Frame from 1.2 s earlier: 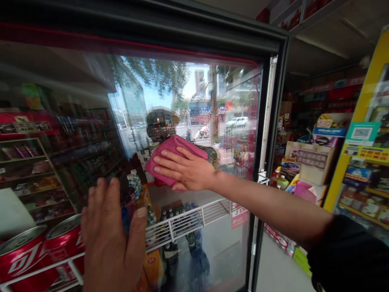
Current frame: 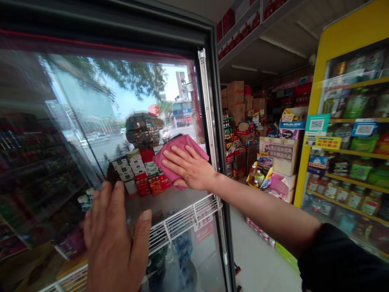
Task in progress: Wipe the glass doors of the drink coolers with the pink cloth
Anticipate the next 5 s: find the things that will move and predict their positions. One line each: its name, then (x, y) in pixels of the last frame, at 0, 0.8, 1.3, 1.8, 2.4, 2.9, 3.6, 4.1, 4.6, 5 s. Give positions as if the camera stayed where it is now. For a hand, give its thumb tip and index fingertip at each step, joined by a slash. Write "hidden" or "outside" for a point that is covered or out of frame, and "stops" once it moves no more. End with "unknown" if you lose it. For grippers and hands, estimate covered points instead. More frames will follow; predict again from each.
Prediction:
pink cloth: (181, 160) (188, 139) (183, 109) (191, 147) (122, 129) (155, 125) (13, 148) (44, 142) outside outside
black-framed glass cooler door: (115, 199) (121, 194) (122, 194) (107, 209) (57, 242) (64, 250) outside outside outside outside
left hand: (143, 215)/(120, 184) (156, 208)/(136, 181) (156, 209)/(136, 182) (150, 215)/(129, 187) (95, 244)/(50, 222) unknown
right hand: (173, 183)/(161, 161) (171, 151)/(173, 123) (165, 120)/(168, 86) (178, 161)/(177, 135) (92, 154)/(90, 110) (132, 142)/(128, 104) outside (25, 161)/(3, 108) outside outside

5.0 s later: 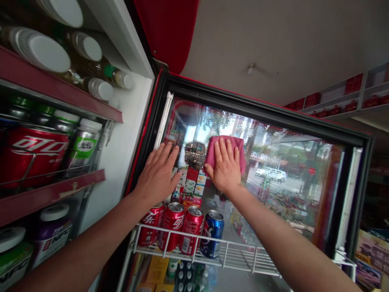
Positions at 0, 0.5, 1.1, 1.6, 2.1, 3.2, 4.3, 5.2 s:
pink cloth: (226, 157) (183, 141) (201, 168) (189, 168) (187, 170) (215, 175) (283, 197) (282, 199)
black-framed glass cooler door: (243, 231) (240, 229) (255, 238) (249, 239) (253, 236) (242, 218) (283, 207) (283, 208)
left hand: (180, 170)/(177, 148) (166, 173)/(167, 149) (187, 183)/(188, 159) (180, 186)/(182, 160) (180, 185)/(186, 159) (218, 194)/(214, 165) (294, 217)/(284, 188) (293, 222)/(290, 193)
right hand: (206, 162)/(215, 141) (166, 148)/(168, 127) (195, 178)/(188, 159) (181, 187)/(181, 162) (181, 187)/(178, 164) (209, 189)/(205, 170) (273, 213)/(275, 191) (273, 217)/(270, 195)

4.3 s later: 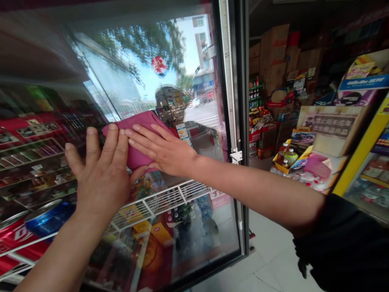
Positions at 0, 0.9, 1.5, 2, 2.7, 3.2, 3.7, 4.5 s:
pink cloth: (139, 141) (144, 143) (159, 141) (189, 131) (199, 97) (192, 41) (200, 95) (193, 81)
black-framed glass cooler door: (143, 154) (147, 155) (151, 153) (153, 160) (137, 178) (141, 175) (140, 179) (127, 184)
left hand: (147, 163)/(124, 130) (151, 169)/(129, 134) (168, 163)/(148, 131) (192, 152)/(182, 118) (197, 116)/(192, 70) (191, 70)/outside (197, 116)/(193, 72) (189, 109)/(184, 57)
right hand: (147, 163)/(122, 140) (153, 166)/(126, 146) (168, 162)/(144, 141) (196, 147)/(179, 126) (201, 118)/(189, 84) (189, 74)/(177, 20) (201, 119)/(190, 83) (191, 110)/(182, 68)

